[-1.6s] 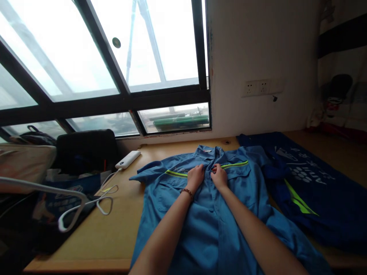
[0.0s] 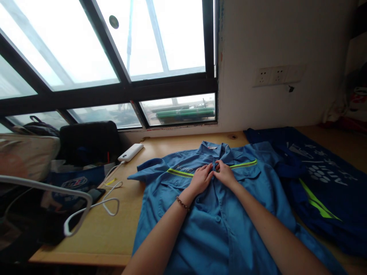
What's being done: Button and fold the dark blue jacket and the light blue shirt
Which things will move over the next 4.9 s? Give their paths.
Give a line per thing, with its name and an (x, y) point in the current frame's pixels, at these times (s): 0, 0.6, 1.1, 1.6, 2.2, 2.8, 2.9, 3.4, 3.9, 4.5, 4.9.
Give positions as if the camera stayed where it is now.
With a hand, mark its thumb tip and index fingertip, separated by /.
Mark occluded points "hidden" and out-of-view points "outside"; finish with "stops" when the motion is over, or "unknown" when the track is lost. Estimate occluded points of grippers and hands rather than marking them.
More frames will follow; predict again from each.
left hand: (214, 173)/(215, 165) (201, 166)/(201, 160) (200, 168)/(203, 167) (204, 170)/(203, 167) (204, 164)/(201, 164) (206, 167)/(202, 166) (206, 167)/(203, 165) (208, 165)/(205, 166) (205, 166)/(199, 162) (204, 167)/(199, 162) (207, 168)/(205, 162)
right hand: (214, 171)/(214, 163) (216, 168)/(211, 158) (218, 166)/(212, 159) (212, 164)/(215, 166) (211, 165)/(211, 167) (209, 166)/(206, 165) (210, 165)/(207, 164) (209, 166)/(207, 168) (206, 168)/(207, 165) (206, 169)/(203, 161) (209, 165)/(206, 164)

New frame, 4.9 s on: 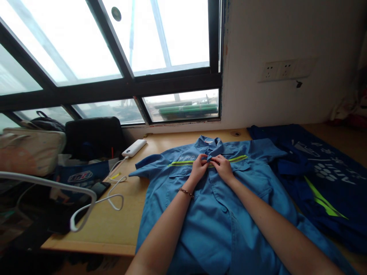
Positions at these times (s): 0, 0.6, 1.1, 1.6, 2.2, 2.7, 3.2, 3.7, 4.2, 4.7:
light blue shirt with neon stripe: (221, 205) (215, 195) (215, 198) (217, 198) (215, 199) (215, 199) (213, 199) (213, 199) (214, 198) (212, 195)
left hand: (210, 164)/(209, 158) (207, 154)/(207, 149) (211, 169)/(207, 155) (209, 172)/(211, 170) (212, 174)/(209, 173) (214, 170)/(210, 170) (209, 171)/(204, 171) (209, 170)/(203, 167) (215, 173)/(210, 168) (210, 166)/(211, 160)
right hand: (212, 161)/(209, 160) (209, 174)/(211, 172) (210, 177)/(214, 173) (217, 169)/(217, 168) (214, 169)/(212, 170) (213, 170)/(213, 170) (211, 174)/(211, 171) (212, 170)/(210, 168) (214, 167)/(216, 171) (207, 184)/(208, 182)

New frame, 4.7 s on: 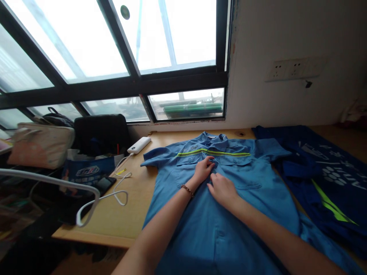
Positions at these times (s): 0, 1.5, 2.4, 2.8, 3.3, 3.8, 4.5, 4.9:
light blue shirt with neon stripe: (216, 194) (217, 183) (216, 184) stops
left hand: (214, 165)/(215, 159) (216, 176)/(215, 175) (214, 174)/(213, 174) (218, 176)/(214, 174) (217, 175)/(212, 173) (216, 174)/(213, 173) (213, 174)/(210, 173) (213, 173)/(210, 171)
right hand: (211, 183)/(212, 181) (225, 171)/(222, 170) (220, 176)/(217, 178) (220, 172)/(217, 176) (220, 170)/(220, 177) (216, 172)/(215, 173) (214, 176)/(216, 173) (212, 174)/(218, 177)

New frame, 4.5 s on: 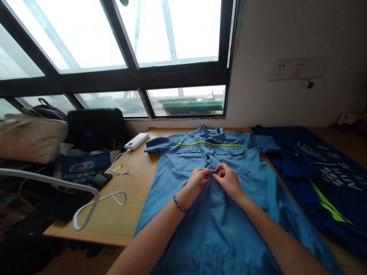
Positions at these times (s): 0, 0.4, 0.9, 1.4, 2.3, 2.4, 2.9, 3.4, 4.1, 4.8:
light blue shirt with neon stripe: (214, 183) (214, 183) (215, 183) (214, 182) (212, 168) (213, 170) (217, 171) (214, 171) stops
left hand: (213, 172)/(210, 171) (213, 171)/(210, 169) (215, 172)/(209, 169) (211, 169)/(212, 168) (207, 154)/(211, 153) (207, 154)/(211, 154) (214, 171)/(216, 173) (221, 189)/(218, 181) (217, 187)/(216, 182) (220, 193)/(215, 190)
right hand: (214, 174)/(216, 172) (213, 172)/(218, 175) (217, 168)/(219, 178) (218, 168)/(219, 178) (207, 177)/(207, 176) (206, 186)/(206, 180) (225, 171)/(223, 172) (210, 191)/(214, 184) (231, 174)/(225, 169) (225, 177)/(225, 175)

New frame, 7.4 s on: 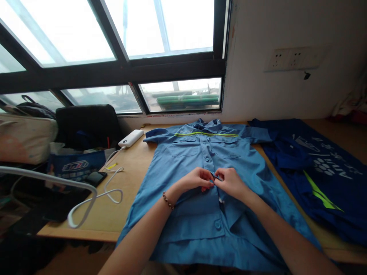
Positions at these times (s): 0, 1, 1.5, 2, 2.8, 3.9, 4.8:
light blue shirt with neon stripe: (209, 167) (208, 167) (208, 167) (207, 167) (207, 166) (210, 156) (207, 158)
left hand: (216, 186)/(216, 184) (211, 184)/(208, 180) (212, 177)/(207, 179) (209, 177)/(204, 174) (213, 173)/(209, 173) (204, 148)/(205, 148) (215, 182)/(214, 180)
right hand: (217, 179)/(216, 179) (212, 180)/(212, 181) (210, 181)/(212, 183) (207, 179)/(212, 181) (211, 174)/(214, 180) (223, 166)/(222, 164) (220, 166)/(217, 163)

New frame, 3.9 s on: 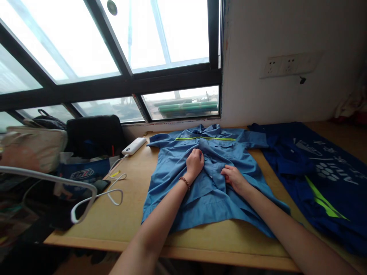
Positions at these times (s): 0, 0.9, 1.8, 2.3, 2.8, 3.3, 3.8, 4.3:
left hand: (202, 155)/(203, 155) (213, 189)/(212, 187) (214, 181)/(211, 182) (212, 179)/(210, 180) (213, 179)/(210, 180) (211, 177)/(206, 178) (208, 177)/(205, 173) (213, 183)/(209, 174)
right hand: (220, 173)/(220, 171) (217, 173)/(215, 169) (217, 171)/(219, 179) (214, 175)/(216, 181) (213, 179)/(214, 181) (210, 182)/(213, 182) (207, 183)/(214, 182) (211, 175)/(216, 184)

